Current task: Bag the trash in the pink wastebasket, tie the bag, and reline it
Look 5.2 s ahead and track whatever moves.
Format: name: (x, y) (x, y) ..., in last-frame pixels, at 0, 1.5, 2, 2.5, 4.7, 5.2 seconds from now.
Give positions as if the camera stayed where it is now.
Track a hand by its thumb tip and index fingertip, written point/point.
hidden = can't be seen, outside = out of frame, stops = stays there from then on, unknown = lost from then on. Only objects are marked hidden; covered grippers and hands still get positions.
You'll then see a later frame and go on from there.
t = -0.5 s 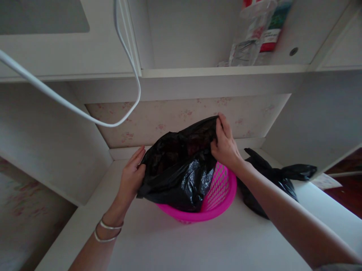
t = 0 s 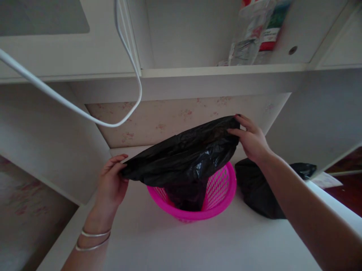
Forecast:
empty black plastic bag: (182, 162) hidden hidden (126, 222) (114, 198) (118, 197)
black bag with trash: (263, 190) (263, 190) (263, 190) (263, 190) (268, 188) (292, 162)
right hand: (228, 129)/(231, 115) (133, 268)/(85, 257) outside/(148, 250) (172, 266)/(156, 230) (271, 171)/(267, 171) (297, 129)/(300, 126)

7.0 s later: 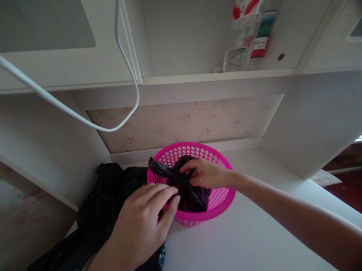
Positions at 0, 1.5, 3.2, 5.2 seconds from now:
black bag with trash: (189, 188) (196, 179) (202, 199) (193, 189)
left hand: (174, 199)/(179, 195) (165, 185)/(165, 184) (142, 200)/(143, 192) (145, 172)/(143, 170)
right hand: (192, 183)/(179, 177) (220, 138)/(218, 133) (239, 218)/(237, 216) unknown

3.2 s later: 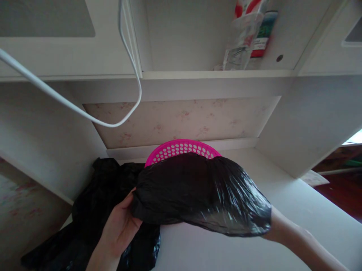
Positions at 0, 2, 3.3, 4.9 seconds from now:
black bag with trash: (198, 194) (189, 185) (188, 188) (178, 187)
left hand: (138, 194)/(140, 186) (142, 167)/(140, 166) (164, 195)/(165, 209) unknown

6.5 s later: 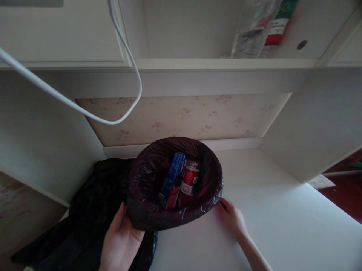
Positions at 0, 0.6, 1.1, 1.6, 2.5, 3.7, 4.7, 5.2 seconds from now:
black bag with trash: (175, 184) (176, 186) (176, 187) (179, 189) (175, 179) (166, 168) (167, 164) (176, 161)
left hand: (128, 207)/(131, 193) (137, 217)/(141, 202) (139, 223)/(140, 211) (118, 233)/(128, 214) (134, 174)/(137, 170) (116, 150)/(106, 149) (125, 134)/(122, 128) (105, 154)/(101, 148)
right hand: (218, 201)/(213, 203) (214, 205)/(210, 209) (221, 196)/(211, 198) (236, 193)/(234, 182) (210, 157)/(209, 159) (205, 110)/(210, 111) (206, 129)/(205, 121) (247, 125)/(241, 122)

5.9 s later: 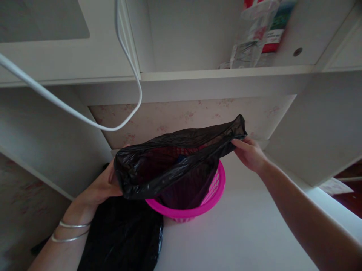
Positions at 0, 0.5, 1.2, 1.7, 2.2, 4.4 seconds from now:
black bag with trash: (180, 164) (182, 162) (180, 165) (178, 165) (178, 174) (214, 266)
left hand: (129, 188)/(131, 155) (114, 151)/(109, 150) (151, 168)/(145, 156) (142, 154)/(145, 149) (156, 168)/(153, 154) outside/(169, 211)
right hand: (229, 139)/(224, 139) (260, 130)/(246, 130) (207, 157)/(204, 145) (202, 175)/(191, 153) (179, 163)/(175, 166) (194, 221)/(184, 207)

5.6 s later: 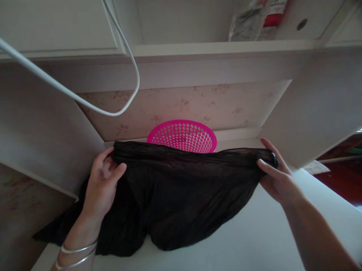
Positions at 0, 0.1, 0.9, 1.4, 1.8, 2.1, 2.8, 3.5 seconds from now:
black bag with trash: (189, 192) (190, 194) (182, 194) (187, 191) (187, 190) (188, 191) (183, 196) (179, 200)
right hand: (259, 160)/(261, 144) (256, 157)/(258, 151) (276, 165)/(273, 136) (283, 144)/(290, 141) (275, 164)/(261, 145) (277, 142)/(269, 142) (281, 181)/(250, 141) (284, 190)/(249, 141)

